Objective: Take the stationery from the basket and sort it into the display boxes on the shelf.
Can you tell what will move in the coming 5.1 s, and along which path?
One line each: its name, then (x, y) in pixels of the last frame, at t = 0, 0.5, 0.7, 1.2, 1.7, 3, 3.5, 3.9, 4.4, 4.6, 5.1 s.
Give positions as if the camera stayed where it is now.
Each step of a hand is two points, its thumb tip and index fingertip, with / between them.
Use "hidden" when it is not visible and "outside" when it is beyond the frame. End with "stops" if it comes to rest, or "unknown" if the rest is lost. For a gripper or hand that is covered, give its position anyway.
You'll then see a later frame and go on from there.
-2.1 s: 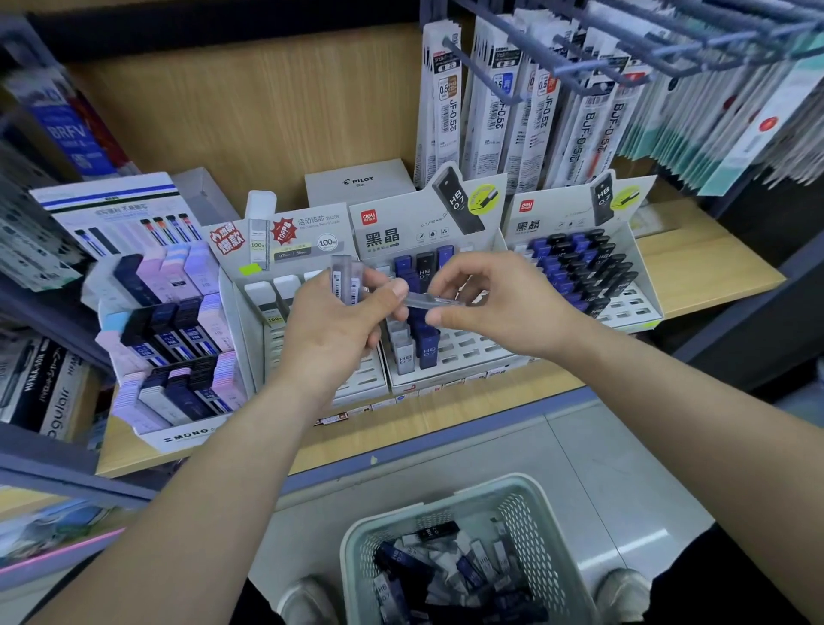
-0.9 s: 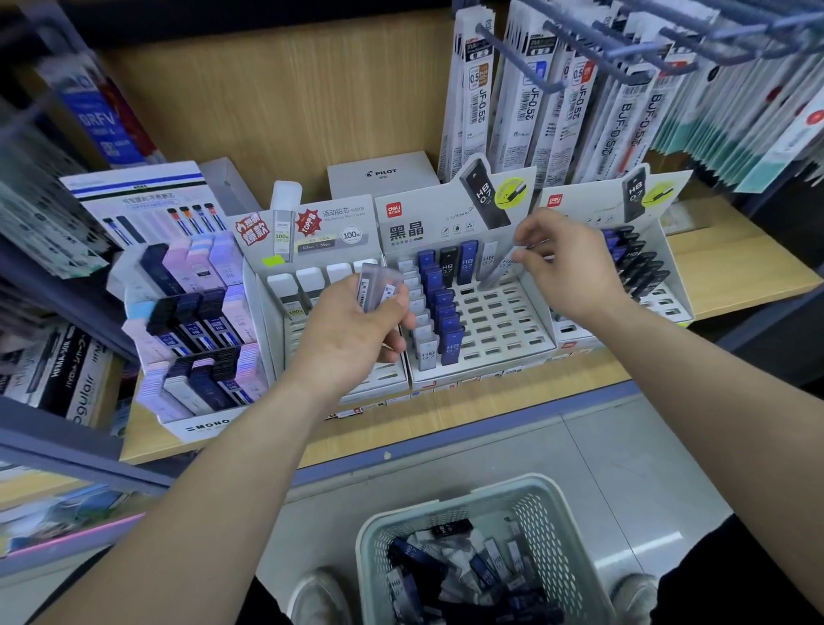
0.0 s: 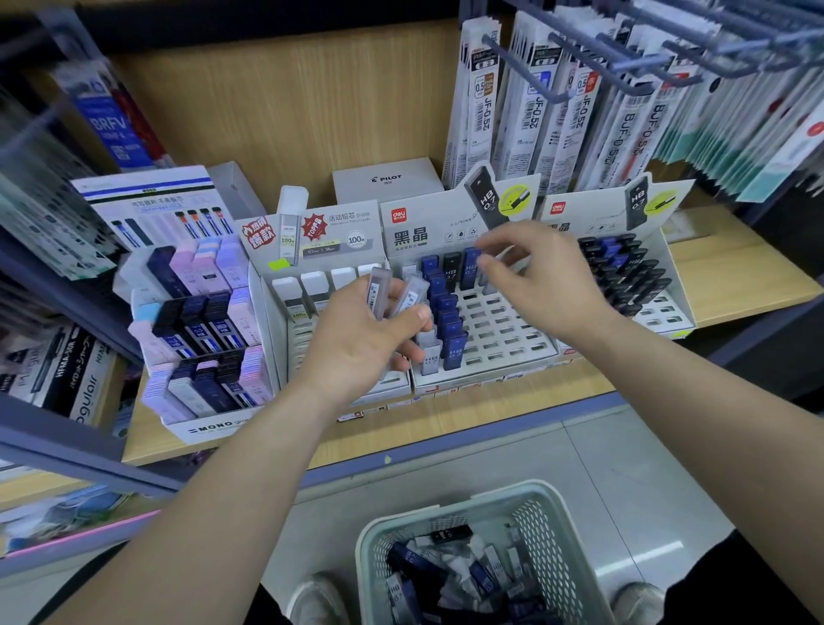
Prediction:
clear pencil lead case: (409, 299) (442, 290) (448, 293) (468, 313) (511, 276) hidden hidden hidden (503, 287) stops
clear pencil lead case: (379, 291) (386, 284) (391, 281) (412, 286) (405, 301) (440, 300) (446, 300) (474, 306) (514, 292) (512, 292) (507, 297)
left hand: (422, 306)/(409, 297) (440, 305)/(422, 287) (446, 299)/(430, 285) (460, 295)/(446, 293) (408, 315)/(425, 309) (445, 316)/(440, 288) (450, 297)/(442, 288) (473, 317)/(467, 305) (443, 333)/(439, 306) (442, 333)/(438, 307) (461, 379)/(461, 362)
right hand: (486, 256)/(477, 247) (485, 261)/(474, 263) (485, 275)/(479, 291) (470, 324)/(452, 262) (524, 257)/(532, 246) (482, 277)/(479, 285) (468, 309)/(458, 313) (475, 276)/(468, 260) (529, 275)/(523, 268) (525, 276)/(516, 270) (536, 323)/(535, 308)

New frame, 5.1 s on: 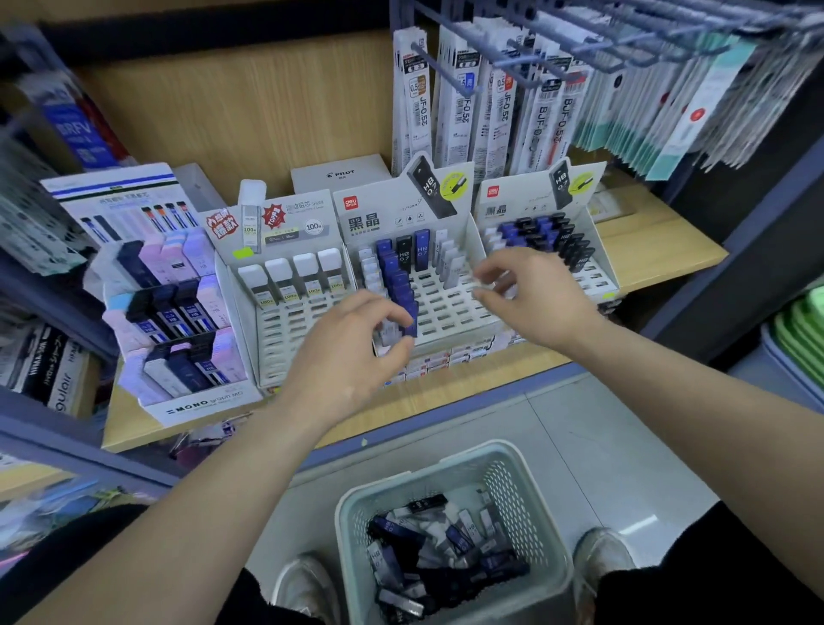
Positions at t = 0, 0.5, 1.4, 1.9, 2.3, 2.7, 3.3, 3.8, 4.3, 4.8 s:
pale green plastic basket: (449, 541) (449, 541) (436, 549) (435, 563) (436, 572) (438, 572) (439, 572) (439, 573) (448, 574) (448, 574)
white-capped lead case with yellow label: hidden hidden hidden hidden hidden (480, 546) (480, 533) (477, 536) (467, 507) (485, 502)
left hand: (411, 339)/(411, 325) (434, 568)/(426, 537) (464, 590)/(445, 535) (465, 603)/(454, 564) (474, 573)/(462, 552) (474, 594)/(468, 534) (494, 600)/(473, 558) (484, 578)/(463, 543) (472, 552)/(457, 518) (490, 570)/(482, 513)
right hand: (476, 289)/(475, 277) (530, 507)/(538, 468) (516, 491)/(526, 488) (513, 492)/(523, 493) (510, 495)/(521, 498) (509, 497)/(520, 499) (510, 495)/(522, 500) (510, 496)/(522, 503) (508, 487)/(517, 464) (488, 485)/(498, 470)

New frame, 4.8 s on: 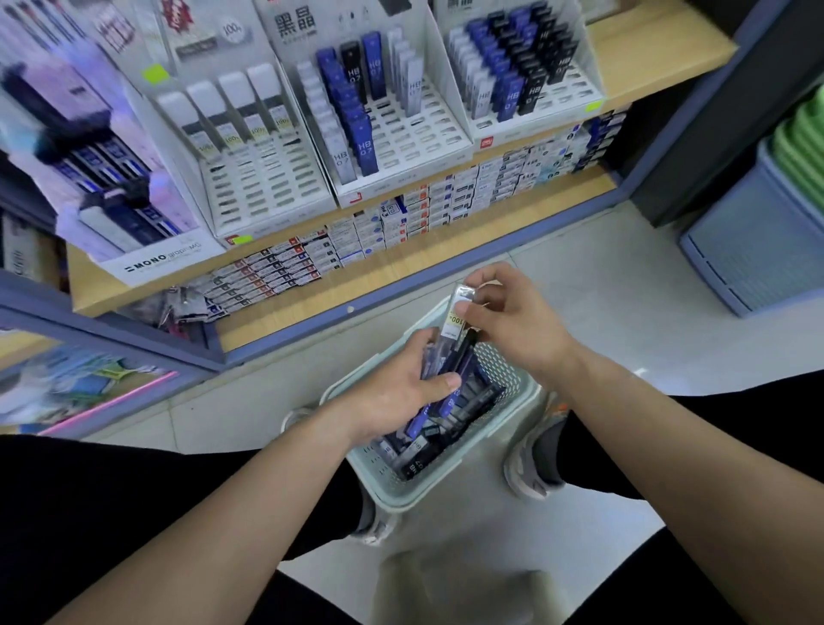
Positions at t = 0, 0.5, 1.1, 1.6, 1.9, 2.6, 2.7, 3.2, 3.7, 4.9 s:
white-capped lead case with yellow label: (455, 320) (471, 333) (466, 329) (468, 295) (462, 274) (218, 94) (206, 100) (198, 125) (192, 132) (193, 133)
blue pencil lead case: hidden (445, 342) (420, 314) (416, 307) (419, 299) (174, 203) (167, 195) (137, 178) (142, 173) (403, 80)
black pencil lead case: (463, 350) (435, 333) (411, 305) (408, 302) (412, 292) (161, 194) (155, 187) (124, 175) (129, 168) (351, 110)
blue pencil lead case: (421, 412) (434, 379) (408, 352) (394, 345) (394, 337) (164, 250) (159, 243) (136, 230) (141, 222) (340, 166)
clear pencil lead case: hidden (417, 359) (394, 311) (388, 308) (392, 300) (142, 212) (134, 203) (107, 188) (111, 184) (319, 123)
left hand: (460, 373)/(454, 333) (446, 340)/(448, 328) (435, 304)/(420, 291) (430, 315)/(419, 288) (435, 309)/(422, 279) (194, 206)/(173, 181) (186, 197)/(163, 173) (160, 176)/(129, 152) (157, 167)/(133, 148) (371, 115)/(362, 99)
right hand: (457, 304)/(466, 288) (471, 302)/(473, 294) (457, 302)/(442, 292) (468, 291)/(480, 274) (461, 259)/(478, 230) (209, 69)/(209, 56) (200, 78)/(198, 66) (185, 105)/(182, 98) (181, 103)/(168, 94) (417, 45)/(416, 33)

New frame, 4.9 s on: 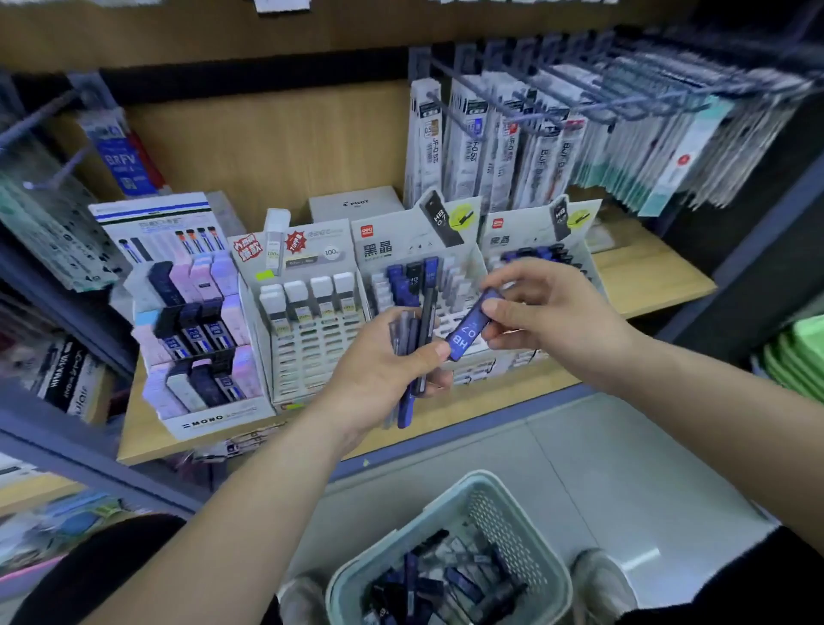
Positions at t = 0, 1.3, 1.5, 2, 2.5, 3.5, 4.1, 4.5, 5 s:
blue pencil lead case: (471, 325) (575, 271) (571, 273) (566, 274) hidden hidden hidden hidden hidden
black pencil lead case: (425, 335) (485, 313) (482, 315) (479, 316) (494, 329) (497, 325) (505, 340) (455, 286) (429, 283)
blue pencil lead case: (409, 376) (470, 344) (467, 345) (463, 347) (474, 359) (433, 352) (443, 352) (390, 351) (351, 349)
clear pencil lead case: hidden hidden hidden hidden hidden (433, 309) (438, 319) (380, 335) (340, 330)
clear pencil lead case: (398, 341) (466, 314) (463, 315) (461, 317) (474, 329) (424, 309) (430, 321) (371, 330) (328, 329)
left hand: (442, 344)/(434, 326) (503, 319)/(494, 303) (500, 321)/(489, 305) (496, 323)/(486, 305) (506, 337)/(499, 321) (471, 313)/(460, 298) (471, 329)/(468, 313) (398, 330)/(407, 318) (356, 323)/(355, 309)
right hand: (486, 305)/(485, 296) (570, 272)/(567, 264) (571, 272)/(564, 267) (567, 269)/(559, 267) (529, 284)/(519, 274) (491, 339)/(499, 323) (503, 334)/(495, 291) (462, 279)/(467, 269) (435, 277)/(432, 272)

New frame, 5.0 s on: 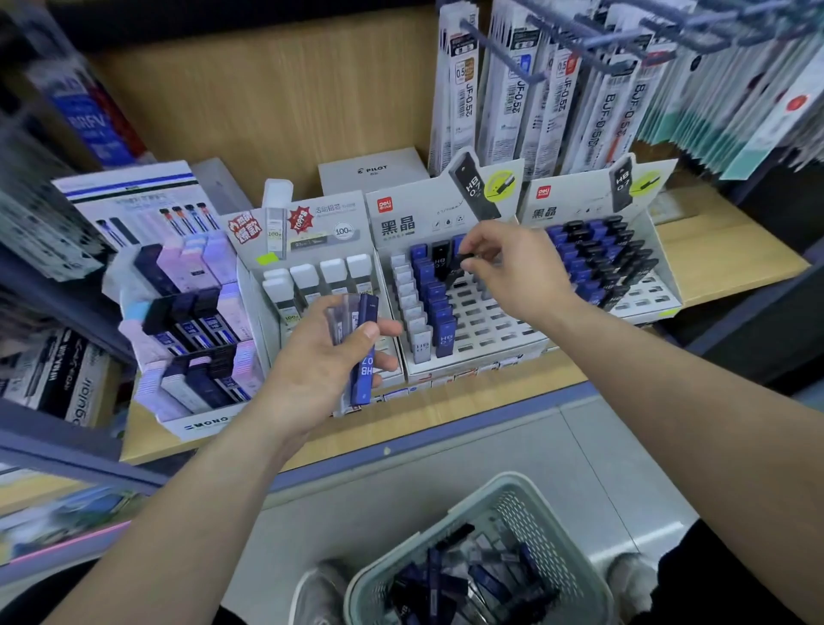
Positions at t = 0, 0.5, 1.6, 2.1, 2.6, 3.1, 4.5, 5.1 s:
blue pencil lead case: (364, 350) (368, 348) (443, 344) (494, 292) (470, 266) stops
clear pencil lead case: (352, 329) (357, 319) (385, 313) (380, 320) (370, 331) (369, 343) (428, 317) (433, 333)
clear pencil lead case: (337, 327) (339, 325) (367, 314) (367, 318) (352, 324) (347, 327) (356, 312) (374, 318)
left hand: (370, 321)/(369, 302) (371, 318)/(379, 303) (430, 317)/(406, 293) (394, 321)/(404, 299) (379, 320)/(390, 307) (375, 327)/(383, 314) (408, 306)/(402, 300) (424, 323)/(417, 318)
right hand: (465, 261)/(461, 254) (459, 251)/(449, 235) (451, 349)/(459, 341) (496, 269)/(504, 247) (479, 258)/(482, 248) (473, 252)/(470, 247) (451, 324)/(462, 327) (450, 313)/(437, 320)

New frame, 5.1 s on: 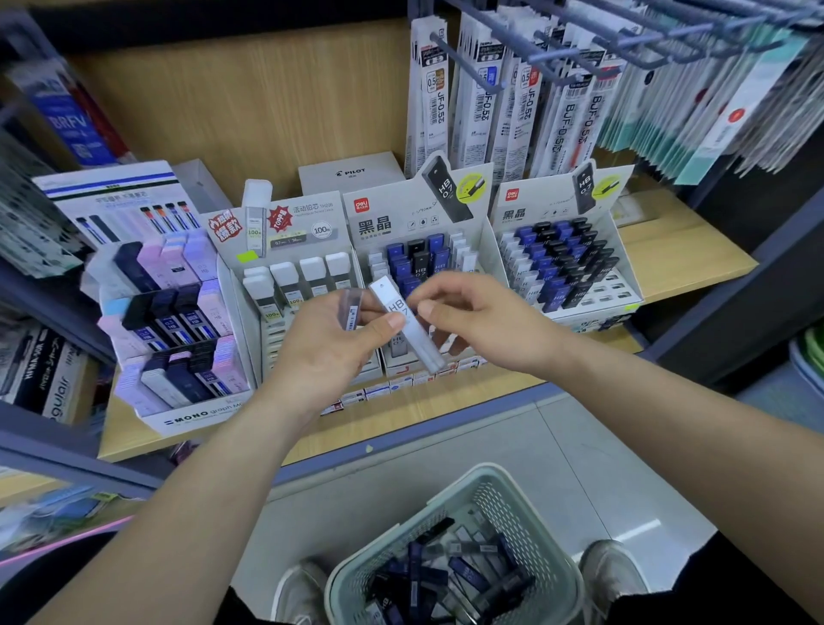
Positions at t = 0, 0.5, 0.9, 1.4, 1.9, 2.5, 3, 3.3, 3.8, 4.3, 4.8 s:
clear pencil lead case: (407, 325) (462, 312) (480, 282) (469, 287) stops
clear pencil lead case: (350, 311) (375, 318) (375, 313) (376, 315) (402, 324) (425, 323) (460, 342) (488, 292) (483, 296) (476, 292) (476, 292)
left hand: (398, 315)/(391, 311) (388, 336)/(408, 316) (384, 320)/(401, 307) (390, 316)/(408, 312) (412, 330)/(417, 320) (430, 318)/(422, 310) (464, 339)/(462, 328) (409, 316)/(408, 289) (408, 338)/(403, 303) (416, 354)/(421, 340) (440, 591)/(430, 565)
right hand: (422, 305)/(411, 313) (461, 281)/(459, 269) (498, 266)/(496, 259) (481, 270)/(463, 266) (411, 303)/(403, 295) (450, 339)/(452, 345) (454, 306)/(450, 292) (499, 274)/(496, 265) (493, 282)/(487, 277) (494, 306)/(493, 293) (535, 531)/(536, 492)

